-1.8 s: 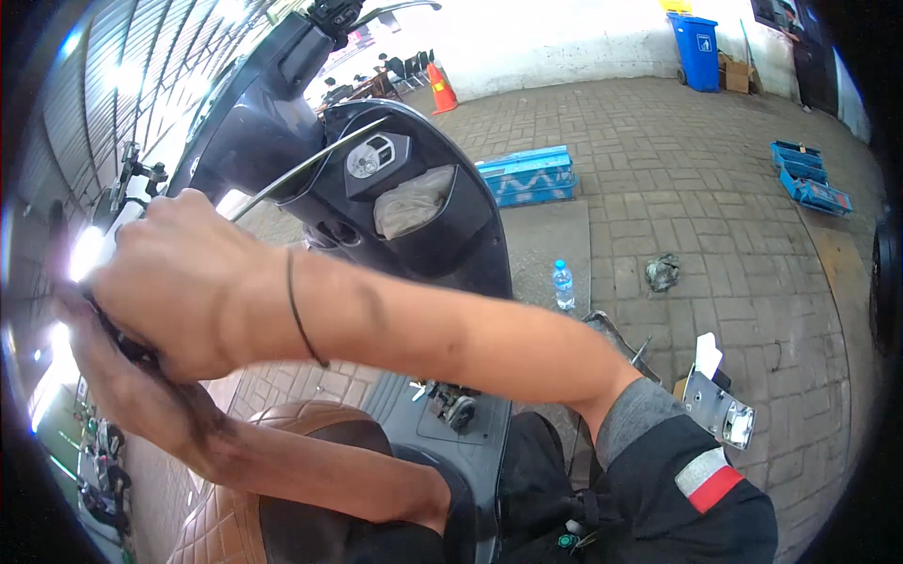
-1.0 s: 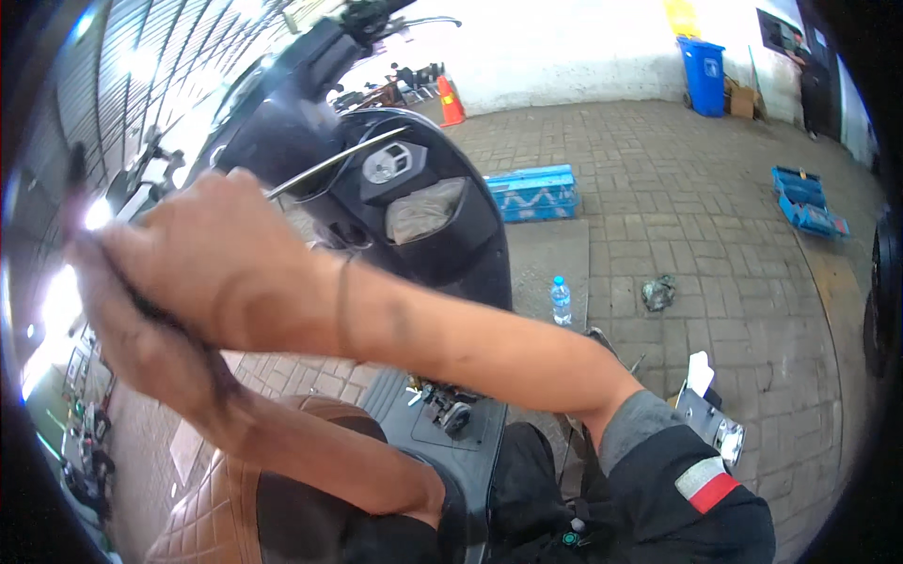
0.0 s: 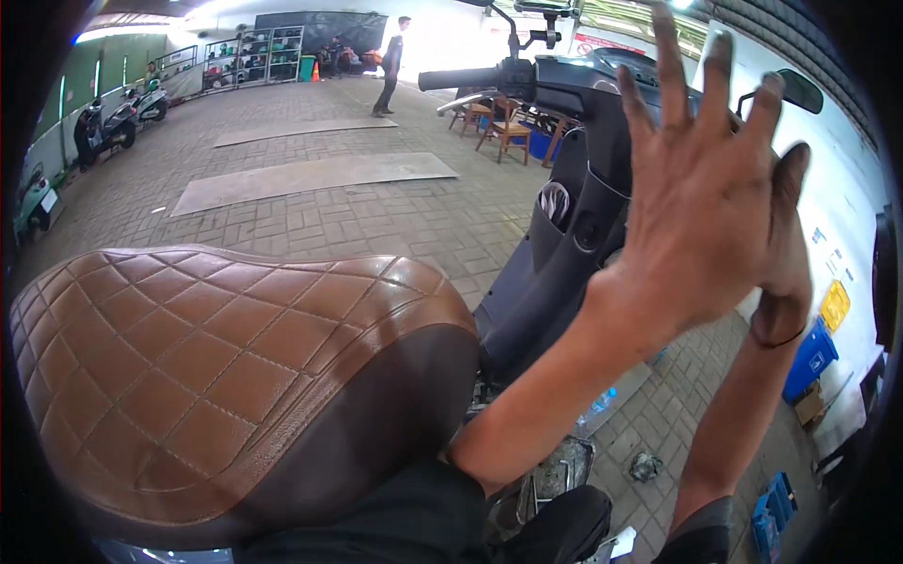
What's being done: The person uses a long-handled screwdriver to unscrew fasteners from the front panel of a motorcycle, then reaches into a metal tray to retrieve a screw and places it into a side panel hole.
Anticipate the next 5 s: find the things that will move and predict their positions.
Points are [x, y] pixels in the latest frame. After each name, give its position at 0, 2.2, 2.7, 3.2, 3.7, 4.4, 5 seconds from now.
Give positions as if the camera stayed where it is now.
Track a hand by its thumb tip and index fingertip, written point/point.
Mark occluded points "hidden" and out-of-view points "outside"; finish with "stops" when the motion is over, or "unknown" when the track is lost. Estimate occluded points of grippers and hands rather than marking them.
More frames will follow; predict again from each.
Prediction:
long green-handled screwdriver: hidden hidden [677, 504] [675, 505] [673, 506] [673, 440] [600, 468]
small screw: hidden hidden [612, 448] [612, 442] [609, 445] [584, 424] [615, 365]
left hand: [803, 186]/[764, 91] [558, 450]/[558, 446] [583, 447]/[587, 446] [587, 445]/[594, 442] [589, 452]/[593, 451] [563, 428]/[567, 427] [605, 364]/[609, 368]

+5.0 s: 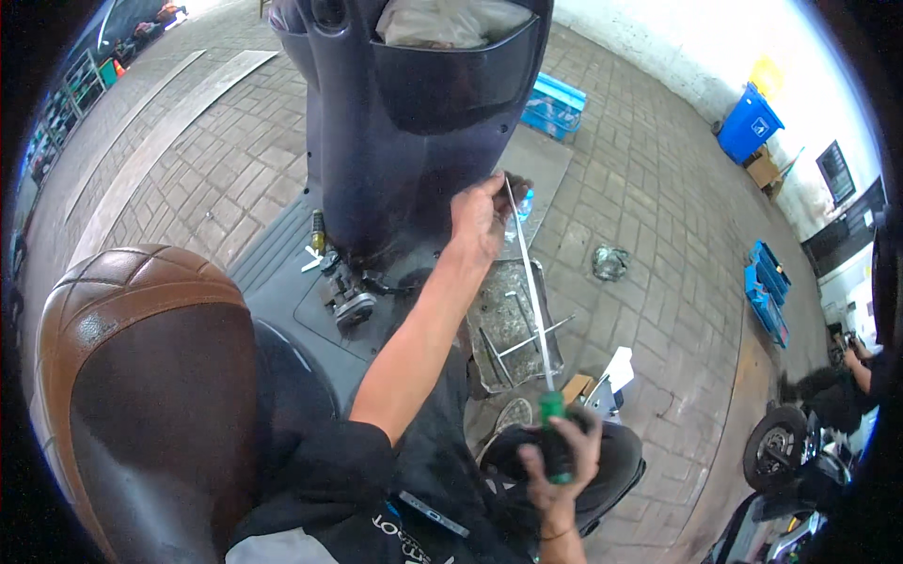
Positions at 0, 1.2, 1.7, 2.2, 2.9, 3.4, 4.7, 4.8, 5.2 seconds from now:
long green-handled screwdriver: [543, 338] [475, 274] [440, 258] [424, 263] [425, 265] [414, 312] [419, 416] stops
small screw: [505, 175] [525, 132] [525, 132] [508, 133] [511, 150] hidden hidden hidden hidden
left hand: [498, 173]/[509, 176] [483, 186]/[491, 185] [349, 356]/[403, 359] [354, 350]/[392, 361] [353, 354]/[373, 359] [341, 407]/[363, 398] [384, 451]/[361, 434] stops
right hand: [522, 443]/[557, 416] [412, 390]/[445, 317] [411, 314]/[424, 278] [498, 140]/[481, 138] [513, 136]/[491, 136] [501, 115]/[500, 119] [531, 317]/[533, 309] [536, 321]/[537, 310] [535, 313]/[532, 308]

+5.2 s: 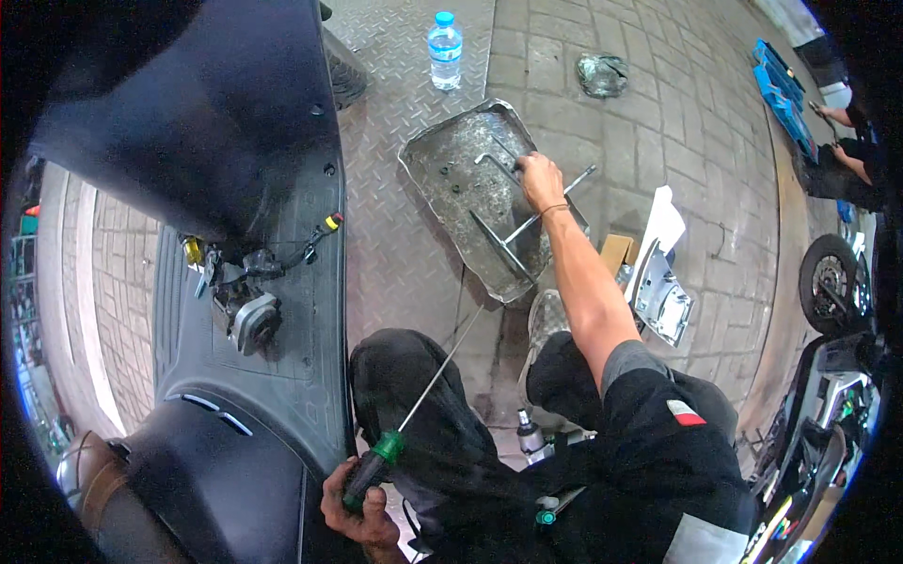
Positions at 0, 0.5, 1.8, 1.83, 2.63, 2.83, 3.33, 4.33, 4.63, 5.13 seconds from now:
long green-handled screwdriver: [413, 409] [407, 410] [397, 394] [395, 395] [393, 396] [391, 391] [386, 395] [338, 457] [330, 445] [277, 333]
L-shaped metal socket wrench: [502, 169] [485, 206] stops
small screw: hidden hidden hidden hidden hidden hidden hidden outside outside [293, 7]
left hand: [373, 486]/[347, 462] [357, 489]/[340, 462] [336, 477]/[327, 469] [336, 478]/[328, 470] [340, 479]/[328, 469] [341, 471]/[333, 459] [334, 500]/[321, 473] [305, 499]/[323, 480] [315, 494]/[333, 474] [319, 484]/[321, 469]
right hand: [526, 170]/[519, 164] [513, 176]/[518, 167] [561, 57]/[559, 54] [558, 60]/[557, 58] [530, 79]/[532, 76] [525, 84]/[523, 74] [507, 141]/[506, 130] outside outside outside/[253, 5]

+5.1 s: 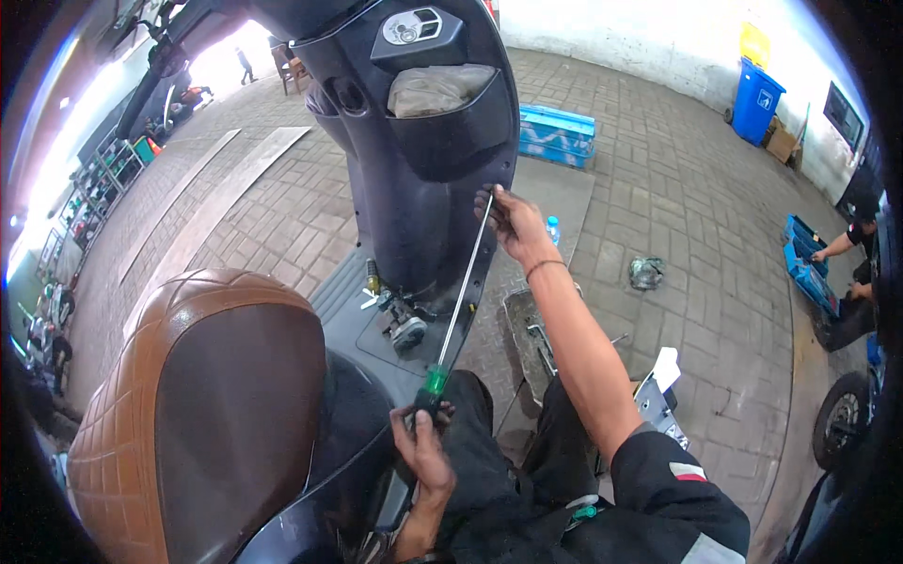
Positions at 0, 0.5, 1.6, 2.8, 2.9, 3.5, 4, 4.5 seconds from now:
long green-handled screwdriver: [454, 317] [457, 284] [457, 279] [450, 258] [456, 256] [452, 266] [443, 270] [453, 270]
small screw: [492, 193] [497, 182] [499, 166] stops
left hand: [415, 411]/[418, 406] [428, 360]/[423, 355] [445, 368]/[432, 345] [423, 329]/[388, 298] [407, 332]/[407, 312] [420, 334]/[440, 324] [437, 335]/[423, 304] [450, 327]/[433, 299]
right hand: [497, 186]/[486, 188] [501, 173]/[492, 173] [494, 186]/[488, 186] [475, 186]/[468, 192] [486, 187]/[475, 191] [492, 191]/[478, 187] [492, 186]/[480, 182] [495, 184]/[486, 181]

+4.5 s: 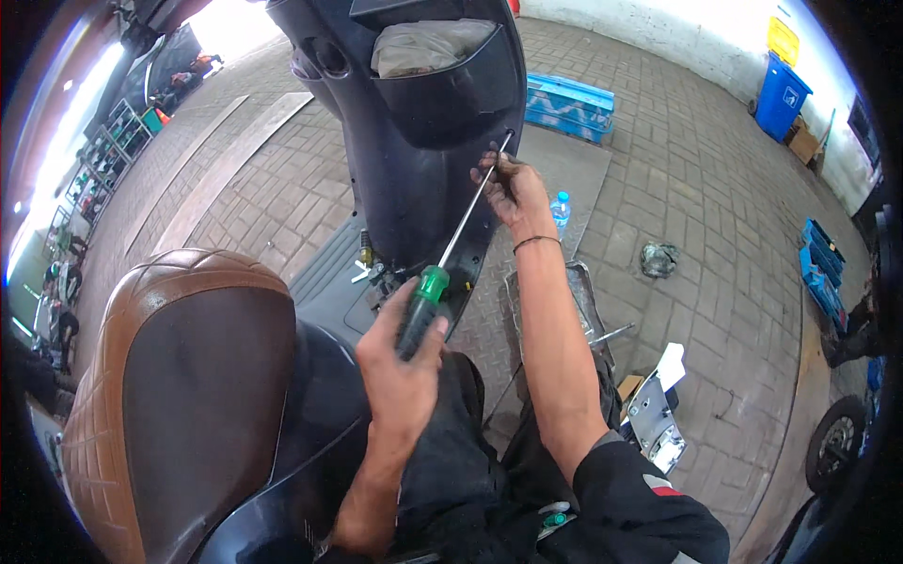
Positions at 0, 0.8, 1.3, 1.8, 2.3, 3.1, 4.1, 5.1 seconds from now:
long green-handled screwdriver: [450, 248] [448, 242] [451, 251] [456, 251] [444, 247] [444, 234] [461, 244] [438, 234]
left hand: [436, 315]/[421, 283] [419, 298]/[410, 277] [424, 295]/[440, 292] [444, 304]/[450, 304] [424, 294]/[439, 304] [439, 283]/[423, 265] [442, 299]/[426, 281] [432, 294]/[401, 271]
right hand: [505, 155]/[494, 151] [505, 149]/[496, 143] [507, 149]/[499, 144] [509, 147]/[502, 141] [505, 146]/[500, 140] [512, 141]/[507, 136] [516, 140]/[511, 135] [512, 140]/[504, 137]

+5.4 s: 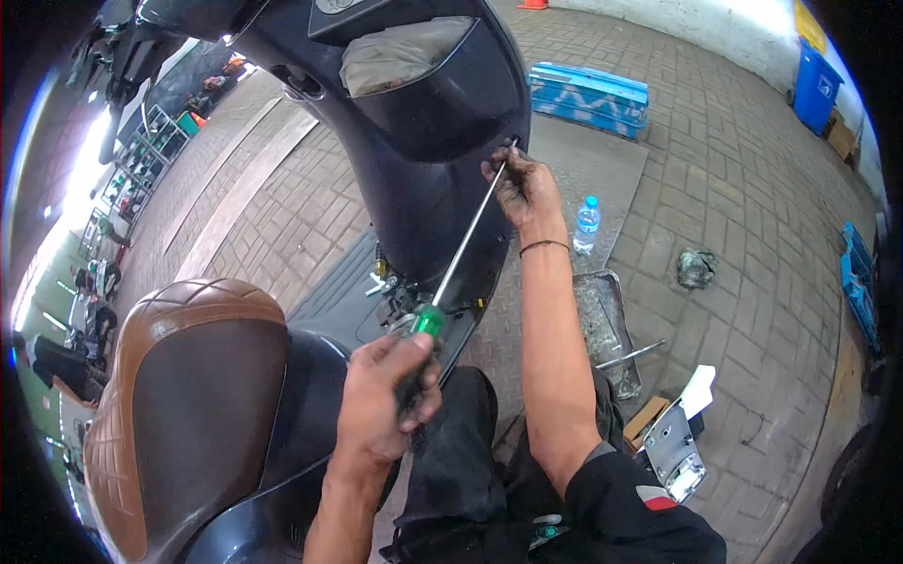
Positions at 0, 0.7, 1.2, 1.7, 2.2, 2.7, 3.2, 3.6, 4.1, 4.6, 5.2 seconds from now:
long green-handled screwdriver: [446, 281] [468, 276] [404, 359] [383, 348] [450, 363] [490, 391] [471, 403] [476, 408] [485, 393] [475, 346] [467, 336]
small screw: hidden hidden hidden hidden hidden hidden [531, 273] [535, 284] [519, 255] [509, 238] [508, 235]
left hand: [423, 336]/[444, 347] [465, 340]/[452, 339] [400, 439]/[412, 424] [412, 441]/[415, 422] [438, 449]/[437, 440] [447, 471]/[442, 457] [446, 479]/[442, 465] [449, 480]/[447, 465] [461, 476]/[459, 474] [458, 405]/[444, 406] [448, 392]/[435, 393]
right hand: [516, 146]/[506, 144] [528, 139]/[517, 141] [615, 230]/[613, 227] [590, 334]/[597, 327] [603, 279]/[604, 273] [559, 238]/[557, 216] [536, 270]/[530, 254] [534, 287]/[533, 271] [531, 261]/[535, 243] [508, 253]/[511, 236] [508, 250]/[511, 235]

